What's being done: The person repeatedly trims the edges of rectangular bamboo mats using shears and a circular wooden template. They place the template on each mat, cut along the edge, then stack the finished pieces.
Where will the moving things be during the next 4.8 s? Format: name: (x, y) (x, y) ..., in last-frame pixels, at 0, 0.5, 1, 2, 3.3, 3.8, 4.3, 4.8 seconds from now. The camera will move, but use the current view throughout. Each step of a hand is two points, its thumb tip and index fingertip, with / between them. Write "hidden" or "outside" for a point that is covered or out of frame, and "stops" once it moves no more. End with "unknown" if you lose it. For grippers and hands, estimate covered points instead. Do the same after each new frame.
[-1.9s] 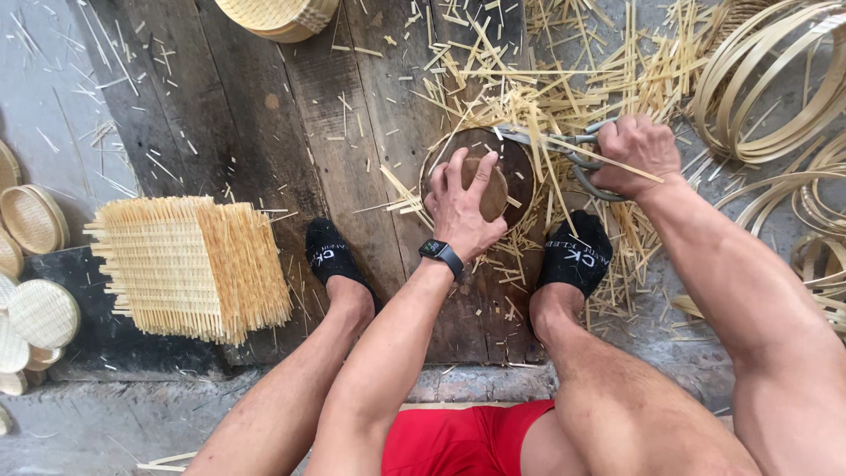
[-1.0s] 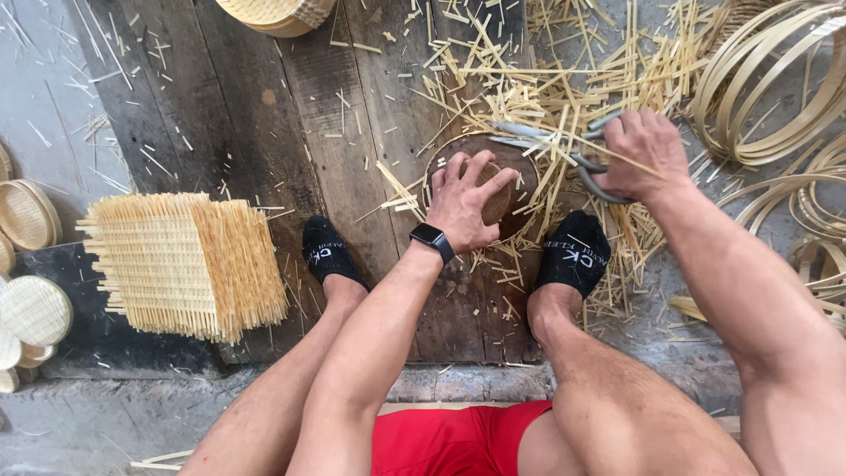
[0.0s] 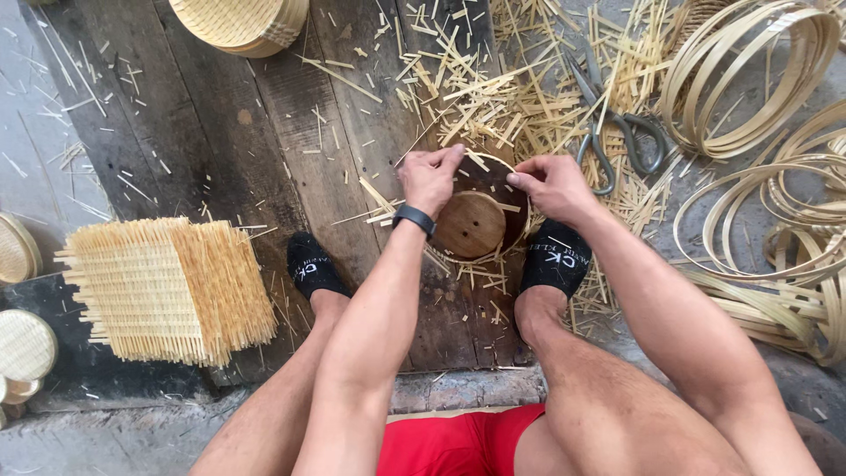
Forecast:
round dark wooden template: (472, 212) (472, 212) (476, 211) (503, 206) (525, 216) (528, 213) (471, 182) (454, 177)
round woven bamboo tray: (472, 208) (475, 207) (475, 209) (494, 170) outside outside outside outside
left hand: (456, 148)/(447, 153) (419, 155)/(415, 152) (426, 200)/(420, 195) (482, 195)/(470, 162) (262, 11)/(264, 1) (266, 9)/(268, 3) (431, 157)/(431, 145) (213, 234)/(126, 226)
right hand: (513, 180)/(517, 175) (518, 189)/(535, 181) (525, 192)/(527, 190) (476, 213)/(510, 179) (563, 235)/(542, 204) (565, 234)/(541, 206) (535, 164)/(499, 166) (496, 183)/(489, 192)

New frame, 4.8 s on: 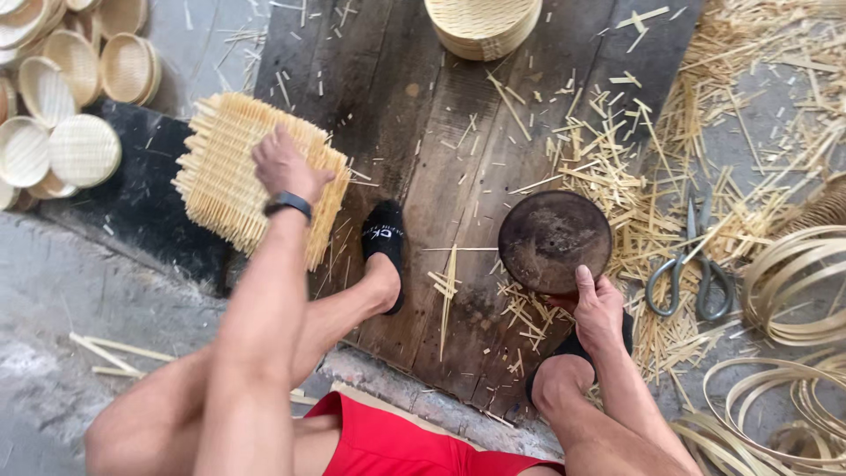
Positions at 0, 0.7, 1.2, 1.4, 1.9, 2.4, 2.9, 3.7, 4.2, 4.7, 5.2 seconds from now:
round dark wooden template: (555, 243) (578, 254) hidden hidden hidden hidden hidden hidden hidden hidden hidden
woven bamboo mat: (249, 172) (515, 185) (556, 247) stops
thin bamboo ring: hidden hidden hidden hidden hidden outside (678, 370) (614, 242) (564, 298) (557, 254) (549, 253)
left hand: (331, 172)/(276, 127) (495, 260)/(524, 240) (502, 236)/(497, 227) (492, 239)/(488, 232) (475, 225)/(456, 202) (446, 197)/(428, 176) (636, 291)/(655, 281) (495, 187)/(525, 207) (525, 202)/(506, 229) (508, 214)/(508, 210) (499, 228)/(496, 218)
right hand: (583, 267)/(568, 271) (637, 271)/(611, 267) (602, 273)/(613, 274) (600, 276)/(610, 278) (777, 300)/(810, 317) outside (783, 366)/(788, 332) (784, 253)/(708, 260) (690, 277)/(676, 310) (631, 272)/(636, 265) (607, 268)/(616, 258)

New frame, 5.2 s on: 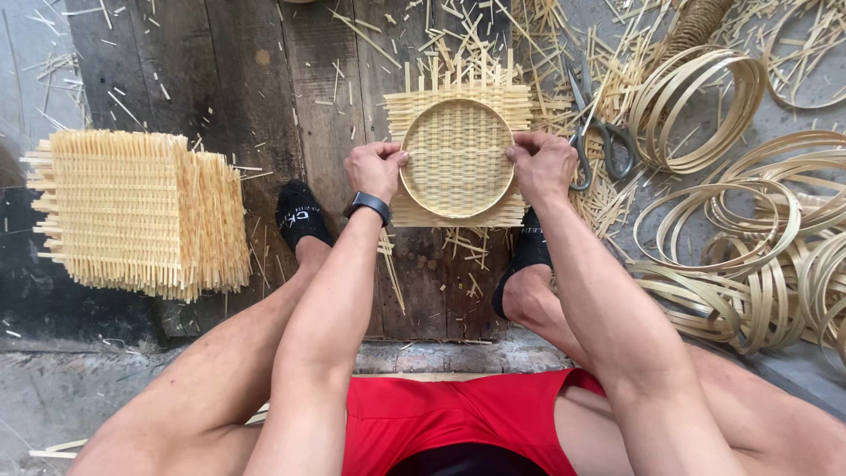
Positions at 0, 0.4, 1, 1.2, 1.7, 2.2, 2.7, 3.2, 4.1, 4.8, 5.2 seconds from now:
large metal shears: (591, 124) (591, 124) (591, 124) (591, 124) (591, 124) (591, 124) (591, 124) (591, 124) (609, 158) (526, 146) (529, 140)
woven bamboo mat: (457, 155) (457, 155) (457, 155) (457, 155) (472, 140) (472, 132) (462, 156) (494, 126) (467, 167) (464, 158) (462, 159)
thin bamboo ring: (457, 157) (455, 160) (458, 159) (457, 160) (467, 151) (465, 153) (462, 158) (493, 132) hidden hidden hidden
left hand: (404, 153)/(397, 145) (403, 157)/(396, 151) (406, 157)/(398, 151) (406, 158)/(396, 148) (460, 104)/(461, 99) (459, 100)/(462, 92) (457, 93)/(456, 98) (469, 146)/(477, 114) (484, 191)/(493, 130) (486, 185)/(458, 125) (478, 193)/(476, 123)
right hand: (513, 150)/(517, 137) (507, 149)/(514, 140) (509, 150)/(515, 140) (502, 153)/(514, 137) (433, 194)/(427, 151) (436, 200)/(431, 150) (476, 89)/(479, 115) (679, 168)/(695, 169) (586, 175)/(598, 188) (554, 155)/(579, 148) (548, 153)/(579, 135)

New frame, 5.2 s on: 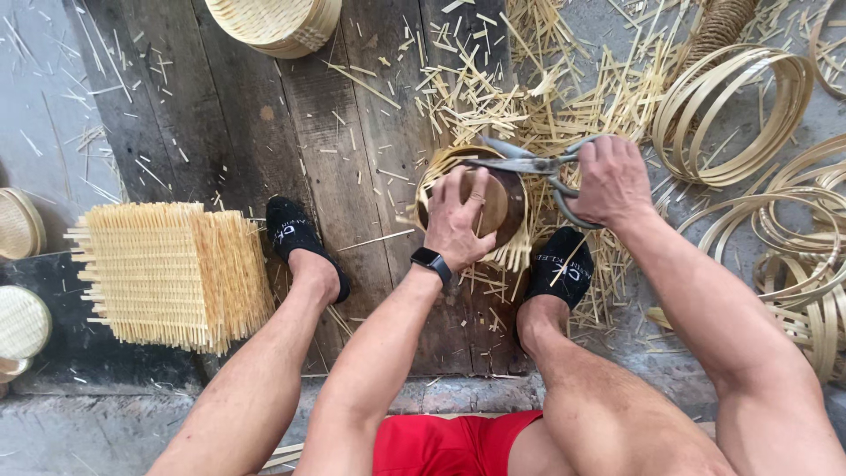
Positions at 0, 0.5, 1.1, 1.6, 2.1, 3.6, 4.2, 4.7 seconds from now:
large metal shears: (545, 167) (542, 163) (547, 162) (528, 160) (544, 162) (538, 172) (534, 172) (603, 131)
round dark wooden template: (472, 198) (477, 199) (469, 196) (468, 201) (471, 201) (477, 212) (470, 218) (484, 216)
woven bamboo mat: (472, 200) (475, 198) (468, 195) (465, 200) (467, 199) (477, 212) (470, 218) (481, 213)
left hand: (492, 231)/(482, 164) (505, 226)/(470, 166) (495, 233)/(489, 169) (482, 244)/(503, 190) (491, 233)/(490, 174) (500, 242)/(502, 180) (465, 258)/(506, 211) (459, 176)/(438, 162)
right hand: (566, 180)/(599, 160) (575, 167)/(598, 162) (575, 168)/(593, 157) (581, 147)/(581, 146) (585, 159)/(596, 163) (564, 183)/(590, 158) (571, 170)/(588, 176) (585, 176)/(614, 145)

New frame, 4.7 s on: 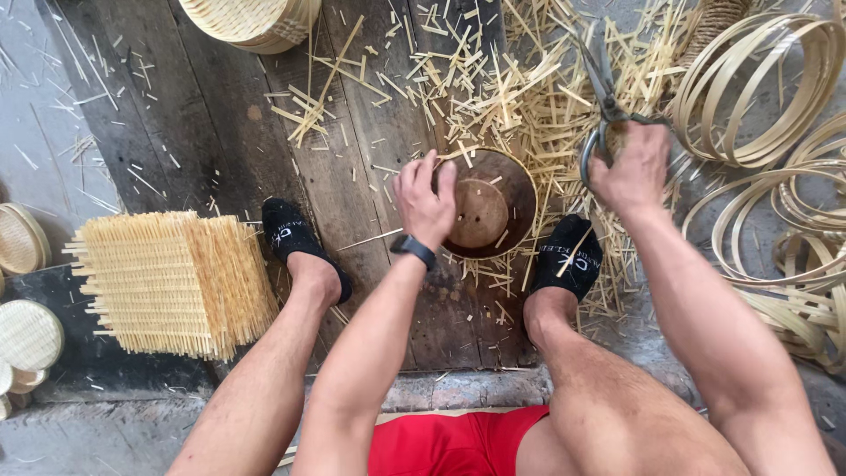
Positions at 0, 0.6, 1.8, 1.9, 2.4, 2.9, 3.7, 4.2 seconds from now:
round dark wooden template: (482, 204) (482, 204) (485, 198) (485, 197) (515, 202) (552, 207) (546, 214) (541, 212)
woven bamboo mat: (482, 204) (489, 209) (485, 197) (485, 197) (498, 180) (441, 177) outside outside
left hand: (457, 167)/(435, 152) (472, 152)/(462, 151) (459, 232)/(460, 230) (458, 231)/(460, 226) (498, 202)/(481, 167) (395, 210)/(402, 201) (249, 1)/outside (266, 3)/outside
right hand: (591, 158)/(622, 124) (520, 175)/(531, 180) (531, 213)/(531, 213) (529, 210)/(531, 209) (484, 227)/(520, 177) (580, 229)/(558, 204) (577, 235)/(568, 198) (576, 233)/(568, 194)

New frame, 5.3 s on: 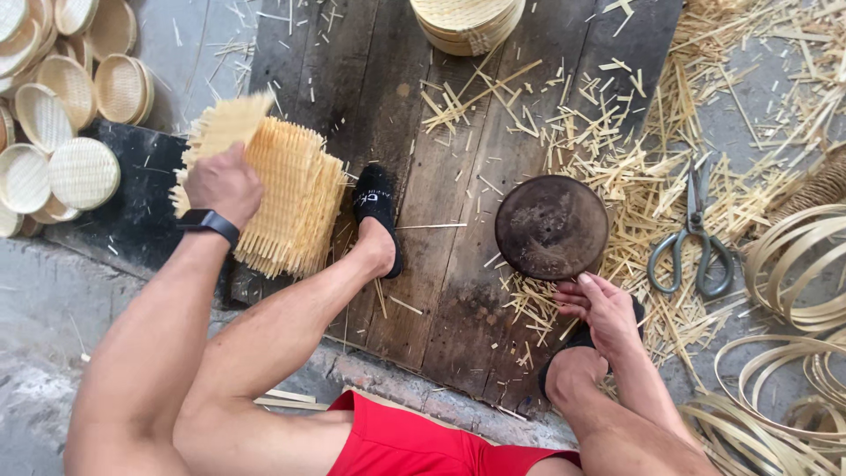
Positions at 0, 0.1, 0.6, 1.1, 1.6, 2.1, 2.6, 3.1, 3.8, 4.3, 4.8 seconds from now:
woven bamboo mat: (230, 127) (243, 114) (298, 150) (451, 118) (555, 239) (551, 246) stops
pale woven bamboo mat: hidden hidden (258, 154) (294, 166) stops
thin bamboo ring: hidden hidden hidden hidden hidden hidden outside outside (615, 353) (576, 290) (556, 242)
left hand: (253, 169)/(251, 163) (258, 162)/(261, 158) (342, 219)/(301, 166) (435, 202)/(457, 175) (497, 230)/(480, 211) (490, 235)/(485, 221) (511, 209)/(498, 175) (662, 350)/(674, 346) (540, 214)/(558, 258) (539, 188)/(522, 215) (502, 198)/(501, 199)
right hand: (587, 277)/(573, 275) (589, 278)/(576, 277) (595, 283)/(582, 279) (638, 266)/(615, 258) (604, 256)/(612, 247) (641, 264)/(658, 254) outside (729, 409)/(756, 397) (649, 287)/(664, 261) (678, 238)/(674, 290) (626, 255)/(632, 246)

